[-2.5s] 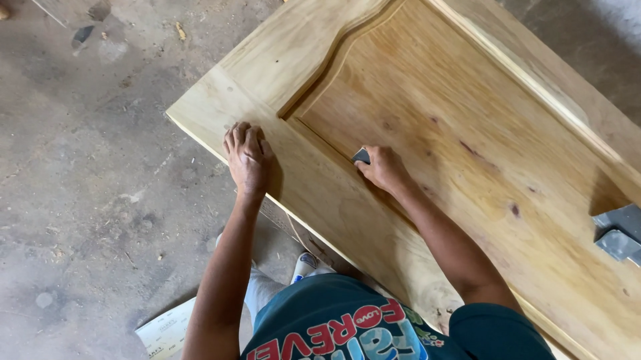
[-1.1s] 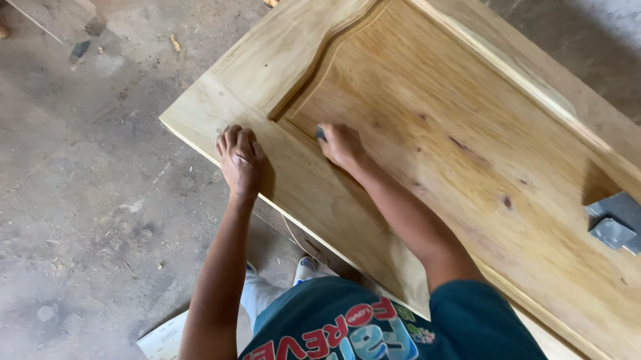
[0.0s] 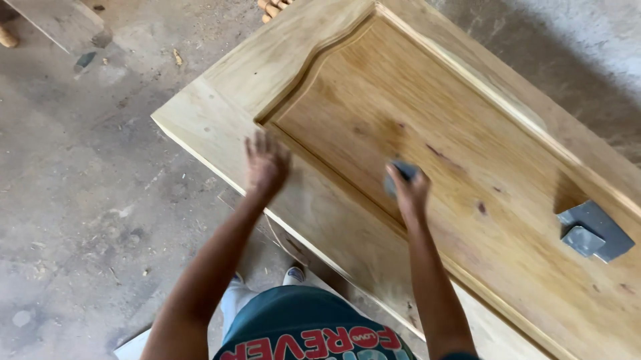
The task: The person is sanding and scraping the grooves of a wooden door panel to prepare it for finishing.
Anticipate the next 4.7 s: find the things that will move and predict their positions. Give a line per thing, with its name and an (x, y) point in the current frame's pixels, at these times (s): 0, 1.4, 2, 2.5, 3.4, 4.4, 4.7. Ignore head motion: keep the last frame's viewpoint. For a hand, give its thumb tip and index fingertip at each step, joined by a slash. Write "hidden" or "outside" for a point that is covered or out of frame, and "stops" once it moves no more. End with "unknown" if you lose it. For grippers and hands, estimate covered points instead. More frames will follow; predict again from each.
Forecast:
small folded dark sandpaper piece: (400, 176) (455, 283) (421, 359) (432, 253) (348, 190) (378, 219) (377, 219)
left hand: (289, 155)/(276, 139) (363, 227)/(367, 215) (315, 173)/(316, 168) (299, 160)/(302, 156) (260, 131)/(251, 134) (231, 113)/(237, 113) (235, 115)/(240, 115)
right hand: (380, 168)/(390, 170) (453, 272)/(454, 279) (426, 350)/(431, 353) (426, 249)/(431, 248) (347, 192)/(348, 194) (373, 221)/(375, 220) (373, 217)/(375, 214)

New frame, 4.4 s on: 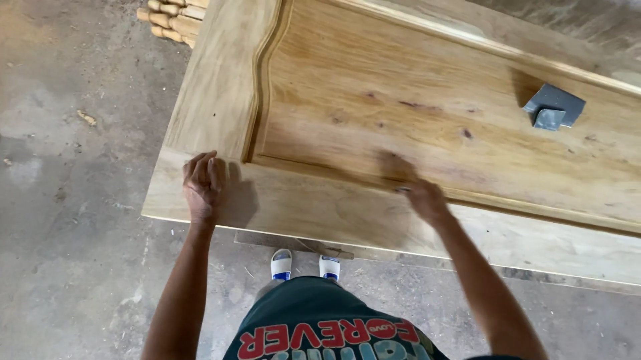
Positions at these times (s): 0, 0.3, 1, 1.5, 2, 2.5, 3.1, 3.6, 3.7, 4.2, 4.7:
small folded dark sandpaper piece: (403, 189) (398, 188) (288, 169) (485, 214) (358, 188) (274, 154) (461, 202) (468, 210) (436, 199) (287, 153) (433, 191)
left hand: (213, 159)/(216, 156) (214, 159)/(218, 155) (208, 165)/(210, 158) (298, 185)/(290, 179) (291, 174)/(279, 168) (292, 159)/(269, 143) (298, 163)/(286, 163) (305, 163)/(294, 172) (301, 162)/(291, 169) (294, 159)/(287, 151) (273, 155)/(267, 151)
right hand: (400, 194)/(399, 191) (394, 188)/(393, 185) (297, 176)/(293, 174) (483, 215)/(480, 212) (362, 193)/(364, 191) (280, 154)/(279, 160) (464, 206)/(458, 193) (461, 213)/(458, 203) (438, 205)/(435, 194) (287, 155)/(289, 168) (441, 191)/(441, 196)

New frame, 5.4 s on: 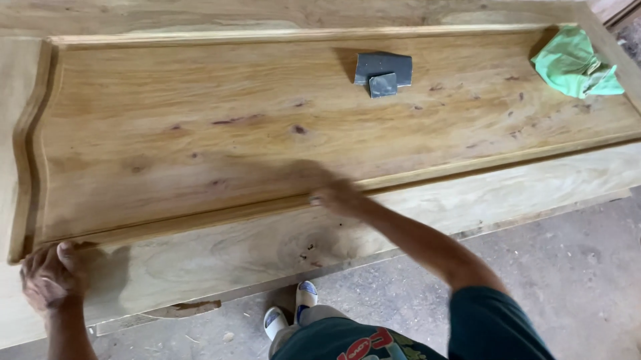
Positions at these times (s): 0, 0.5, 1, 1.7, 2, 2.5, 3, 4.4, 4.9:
small folded dark sandpaper piece: (317, 201) (204, 206) (409, 184) (372, 196) (385, 192) (408, 185) (498, 161) (447, 175) (529, 161)
left hand: (59, 238)/(74, 248) (73, 225)/(83, 243) (279, 210)/(274, 210) (290, 214)/(281, 196) (299, 206)/(281, 194) (297, 196)/(282, 191) (332, 217)/(311, 215) (359, 211)/(337, 212) (421, 197)/(407, 191)
right hand: (315, 196)/(315, 201) (217, 209)/(220, 211) (408, 170)/(392, 159) (370, 202)/(368, 196) (283, 211)/(283, 209) (413, 189)/(406, 182) (497, 166)/(493, 163) (451, 180)/(443, 173) (504, 167)/(496, 165)

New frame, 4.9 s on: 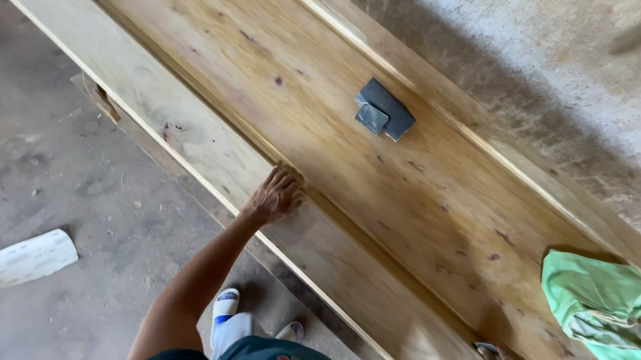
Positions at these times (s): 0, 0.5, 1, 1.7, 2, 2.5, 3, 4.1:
small folded dark sandpaper piece: (488, 349) (372, 244) (434, 285) (534, 350) outside (393, 240) (436, 257) (456, 281)
left hand: (306, 201)/(300, 186) (308, 199)/(299, 187) (308, 185)/(305, 156) (353, 211)/(352, 204) (392, 245)/(388, 236) (377, 227)/(371, 225) (368, 214)/(373, 213) (425, 256)/(415, 252)
right hand: (451, 322)/(450, 316) (367, 247)/(370, 244) (313, 180)/(313, 183) (533, 357)/(531, 350) outside (395, 256)/(398, 250) (438, 264)/(438, 263) (460, 290)/(464, 292)

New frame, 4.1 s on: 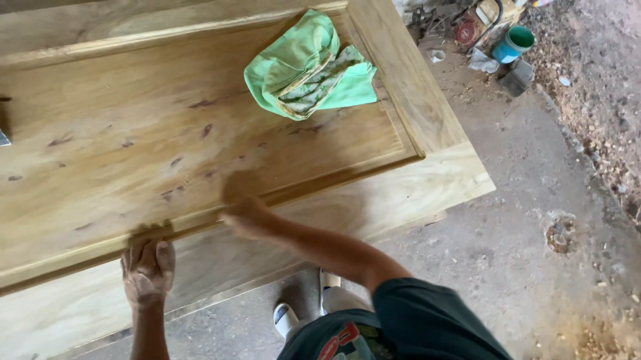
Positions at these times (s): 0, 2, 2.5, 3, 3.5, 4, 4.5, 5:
small folded dark sandpaper piece: (222, 219) (376, 164) (350, 178) (403, 186) (423, 140) (415, 144) (423, 147) (400, 94)
left hand: (161, 243)/(160, 243) (305, 208)/(304, 192) (356, 181)/(351, 163) (402, 195)/(399, 177) (425, 153)/(416, 135) (418, 160)/(406, 140) (432, 148)/(415, 141) (406, 91)/(396, 92)
right hand: (236, 219)/(235, 221) (369, 166)/(371, 168) (383, 162)/(378, 155) (414, 133)/(416, 112) (431, 131)/(430, 111) (436, 136)/(436, 118) (418, 104)/(417, 84) (417, 99)/(414, 80)

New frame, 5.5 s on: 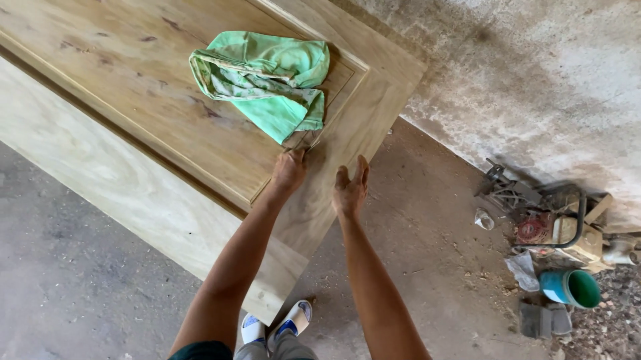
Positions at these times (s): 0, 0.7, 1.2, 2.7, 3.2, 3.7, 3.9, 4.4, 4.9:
small folded dark sandpaper piece: (303, 154) (286, 193) (296, 202) (333, 142) (354, 110) (354, 114) (367, 90) (366, 94) (377, 86)
light green cloth rag: (265, 82) (270, 84) (172, 47) (185, 43) stops
left hand: (312, 152)/(306, 157) (285, 200)/(286, 193) (295, 209)/(290, 192) (342, 146)/(342, 141) (349, 114)/(347, 113) (357, 117)/(355, 117) (374, 91)/(370, 94) (368, 96)/(365, 100) (376, 91)/(372, 94)
right hand: (340, 168)/(359, 156) (285, 150)/(314, 103) (195, 60)/(188, 5) (395, 101)/(413, 89) (392, 100)/(408, 88) (394, 103)/(408, 93) (388, 108)/(407, 97) stops

